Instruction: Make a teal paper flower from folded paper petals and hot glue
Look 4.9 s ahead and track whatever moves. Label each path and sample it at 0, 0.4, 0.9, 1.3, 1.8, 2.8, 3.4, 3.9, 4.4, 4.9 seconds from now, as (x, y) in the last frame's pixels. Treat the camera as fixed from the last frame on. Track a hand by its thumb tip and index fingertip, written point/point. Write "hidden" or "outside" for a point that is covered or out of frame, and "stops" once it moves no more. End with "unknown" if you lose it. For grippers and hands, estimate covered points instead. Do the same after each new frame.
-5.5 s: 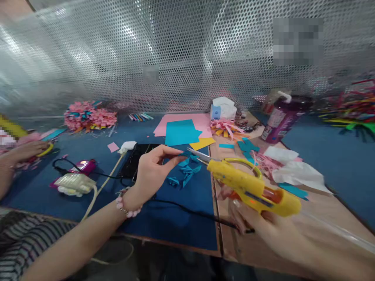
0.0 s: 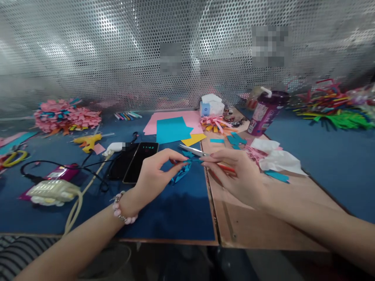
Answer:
teal paper flower: (190, 157) (195, 163) (196, 164) (196, 163) (194, 160) (196, 166) (199, 179) (201, 191) (200, 197) (202, 199)
left hand: (185, 163)/(185, 161) (186, 167)/(190, 165) (188, 168)/(189, 166) (191, 167)/(189, 164) (189, 165)/(186, 161) (190, 170)/(190, 167) (193, 180)/(197, 177) (196, 190)/(203, 188) (196, 195)/(206, 194) (197, 198)/(204, 195)
right hand: (206, 164)/(208, 160) (208, 166)/(215, 160) (205, 166)/(212, 164) (204, 166)/(213, 160) (198, 167)/(198, 159) (202, 169)/(200, 170) (204, 180)/(203, 176) (206, 189)/(205, 189) (208, 197)/(205, 197) (207, 199)/(204, 196)

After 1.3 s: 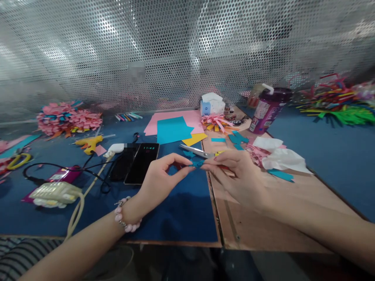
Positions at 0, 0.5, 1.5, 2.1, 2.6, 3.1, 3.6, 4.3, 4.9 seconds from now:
teal paper flower: (197, 163) (195, 160) (197, 166) (200, 180) (202, 191) (201, 197) (203, 200) (203, 199) (200, 200)
left hand: (191, 167)/(190, 165) (189, 165)/(187, 161) (191, 170)/(191, 167) (194, 181)/(198, 178) (197, 191)/(204, 188) (197, 196)/(208, 195) (199, 198)/(206, 196) (196, 202)/(205, 199) (198, 203)/(206, 195)
right hand: (206, 166)/(214, 159) (199, 167)/(199, 159) (203, 169)/(201, 170) (205, 180)/(204, 177) (207, 190)/(206, 189) (209, 198)/(207, 198) (208, 200)/(205, 197) stops

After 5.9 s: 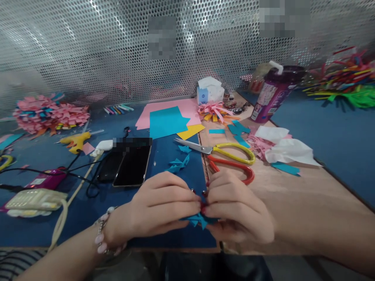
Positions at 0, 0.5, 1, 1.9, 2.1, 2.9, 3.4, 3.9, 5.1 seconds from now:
teal paper flower: (199, 219) (198, 220) (198, 220) (196, 218) (196, 218) (198, 219) (197, 220) (197, 233) (199, 235)
left hand: (196, 222)/(200, 210) (196, 222)/(199, 208) (197, 222)/(201, 208) (197, 222)/(203, 210) (197, 223)/(203, 209) (196, 221)/(202, 210) (196, 222)/(200, 210) (194, 225)/(202, 219) (193, 224)/(196, 227)
right hand: (210, 225)/(204, 214) (207, 224)/(201, 215) (207, 225)/(203, 218) (210, 221)/(204, 223) (211, 222)/(205, 224) (207, 221)/(205, 223) (208, 224)/(202, 217) unknown

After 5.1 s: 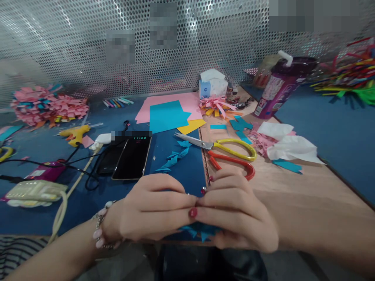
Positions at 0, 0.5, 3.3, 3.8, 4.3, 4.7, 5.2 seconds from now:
yellow hot glue gun: (76, 133) (76, 133) hidden hidden (193, 100) (209, 107) hidden
teal paper flower: (197, 230) (195, 226) hidden hidden (170, 114) (168, 130) (155, 127)
left hand: (191, 220)/(194, 222) (191, 220)/(194, 214) unknown
right hand: (214, 242)/(193, 213) (199, 222)/(188, 219) (197, 186)/(186, 172) (194, 134)/(186, 124) (175, 100)/(174, 111) (187, 125)/(185, 125) (195, 165)/(191, 156)

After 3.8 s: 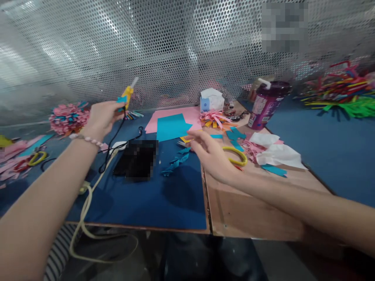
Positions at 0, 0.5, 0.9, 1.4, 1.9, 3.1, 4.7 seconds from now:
yellow hot glue gun: hidden (188, 119) (193, 126) (206, 149) (205, 151) (207, 155) (208, 162)
teal paper flower: hidden (174, 127) (172, 138) (163, 136) (160, 140) (158, 147) (162, 145)
right hand: (192, 141)/(186, 134) (178, 116)/(177, 124) (186, 134)/(184, 135) (190, 162)/(189, 158) (189, 164)/(195, 173) (194, 170)/(201, 178) (190, 169)/(190, 172)

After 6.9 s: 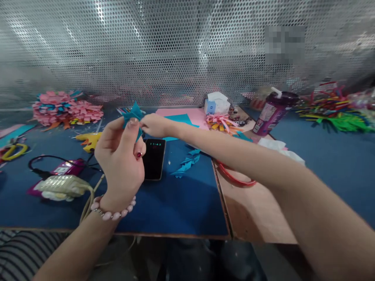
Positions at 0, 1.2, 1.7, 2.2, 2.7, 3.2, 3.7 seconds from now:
teal paper flower: (134, 116) (189, 134) (200, 146) (196, 145) (200, 145) (209, 147) (208, 148)
folded teal paper petal: hidden hidden (213, 166) (214, 157) (217, 154) (225, 149) (226, 154)
left hand: (136, 121)/(134, 123) (190, 134)/(187, 136) (199, 143)/(202, 143) (195, 140)/(196, 140) (202, 142)/(199, 143) (208, 150)/(202, 147) (207, 154)/(204, 150)
right hand: (142, 122)/(143, 128) (208, 160)/(199, 152) (222, 167)/(216, 169) (224, 163)/(213, 164) (217, 158)/(218, 150) (224, 152)/(223, 152) (229, 156)/(223, 154)

